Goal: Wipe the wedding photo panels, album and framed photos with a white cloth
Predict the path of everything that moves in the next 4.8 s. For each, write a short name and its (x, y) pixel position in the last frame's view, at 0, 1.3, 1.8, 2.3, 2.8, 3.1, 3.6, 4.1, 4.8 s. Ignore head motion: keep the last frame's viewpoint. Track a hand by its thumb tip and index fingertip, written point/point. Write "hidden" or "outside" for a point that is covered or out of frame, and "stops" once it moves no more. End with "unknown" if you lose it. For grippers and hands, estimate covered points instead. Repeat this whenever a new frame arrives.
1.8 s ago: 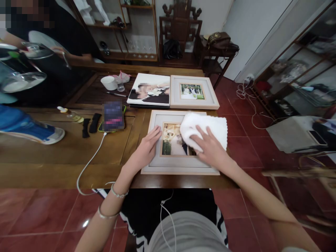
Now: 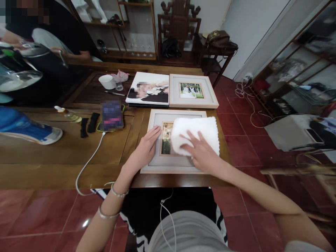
white cloth: (196, 136) (206, 116) (177, 112) (214, 126) (214, 141) (206, 110) (211, 170) (203, 110) (194, 147)
right hand: (197, 155)/(178, 148) (206, 135)/(196, 125) (181, 126)/(166, 124) (219, 141)/(200, 136) (221, 160)/(202, 153) (205, 125)/(192, 117) (231, 191)/(204, 192) (202, 126)/(189, 117) (203, 166)/(182, 163)

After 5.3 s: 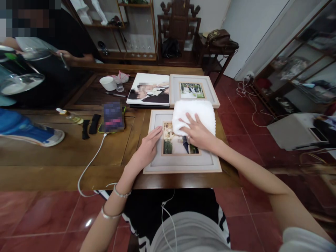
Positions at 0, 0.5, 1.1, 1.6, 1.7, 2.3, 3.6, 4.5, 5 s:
white cloth: (194, 118) (192, 149) (189, 134) (192, 131) (195, 117) (179, 148) (192, 115) (218, 146) (207, 119)
left hand: (154, 143)/(166, 130) (152, 144)/(166, 131) (153, 142)/(165, 130) (152, 144)/(165, 130) (153, 143)/(166, 130) (156, 136)/(158, 123) (162, 140)/(166, 131) stops
right hand: (190, 135)/(178, 130) (189, 171)/(174, 163) (185, 152)/(172, 149) (187, 155)/(172, 148) (186, 133)/(175, 124) (175, 168)/(165, 166) (195, 125)/(181, 124) (230, 167)/(207, 161) (208, 134)/(193, 128)

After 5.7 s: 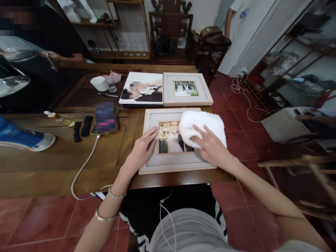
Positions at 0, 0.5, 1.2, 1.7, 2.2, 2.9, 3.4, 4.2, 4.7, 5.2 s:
white cloth: (203, 130) (202, 134) (197, 112) (200, 158) (195, 108) (194, 149) (188, 110) (192, 123) (173, 138) (214, 145)
left hand: (157, 140)/(161, 131) (157, 139)/(161, 130) (157, 140)/(162, 129) (158, 139)/(162, 128) (158, 140)/(162, 129) (158, 139)/(162, 129) (158, 139)/(162, 128) (158, 139)/(162, 128) (151, 135)/(152, 122) (160, 142)/(161, 128)
right hand: (204, 147)/(188, 139) (202, 151)/(186, 147) (190, 127)/(181, 118) (203, 178)/(183, 176) (187, 122)/(177, 113) (197, 169)/(178, 165) (182, 126)/(171, 120) (187, 139)/(174, 132) (167, 155)/(157, 156) (213, 163)/(199, 163)

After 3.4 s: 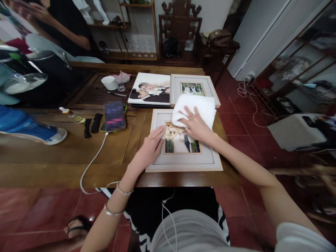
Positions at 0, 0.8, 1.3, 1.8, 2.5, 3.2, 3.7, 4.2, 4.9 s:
white cloth: (194, 112) (198, 125) (178, 139) (220, 148) (171, 112) (217, 133) (212, 123) (211, 128) (207, 114)
left hand: (164, 139)/(168, 129) (164, 139)/(168, 129) (158, 135)/(159, 122) (166, 142)/(167, 129) (164, 140)/(169, 130) stops
right hand: (188, 128)/(177, 121) (193, 141)/(180, 133) (172, 155)/(162, 156) (219, 166)/(204, 165) (174, 123)/(160, 122) (222, 150)/(202, 145) (221, 140)/(204, 132) (210, 143)/(194, 138) (203, 131)/(191, 122)

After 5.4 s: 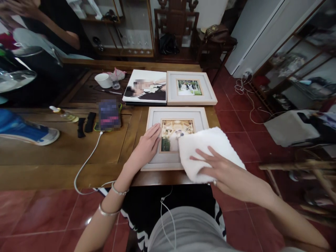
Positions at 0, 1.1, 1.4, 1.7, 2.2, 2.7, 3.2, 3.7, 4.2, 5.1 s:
white cloth: (209, 154) (201, 108) (201, 130) (202, 129) (201, 126) (202, 123) (202, 135) (197, 119) (198, 135) (198, 122)
left hand: (160, 138)/(164, 128) (161, 131)/(165, 123) stops
right hand: (218, 174)/(196, 175) (201, 122)/(188, 116) (204, 148)/(189, 146) (208, 146)/(192, 143) (202, 144)/(188, 141) (202, 139)/(188, 132) (204, 152)/(187, 151) (195, 134)/(182, 126) (200, 152)/(183, 152) (203, 138)/(185, 138)

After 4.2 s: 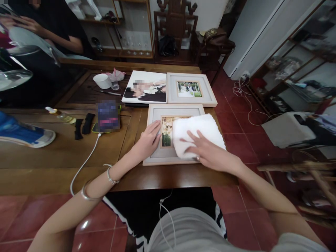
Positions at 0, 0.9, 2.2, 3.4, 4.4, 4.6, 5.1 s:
white cloth: (198, 137) (199, 124) (189, 157) (213, 138) (204, 106) (210, 117) (212, 141)
right hand: (201, 154)/(183, 154) (203, 140)/(185, 140) (200, 176)/(175, 177) (217, 157)/(199, 156) (207, 118)/(190, 116) (215, 130)/(196, 127) (220, 158)/(196, 152)

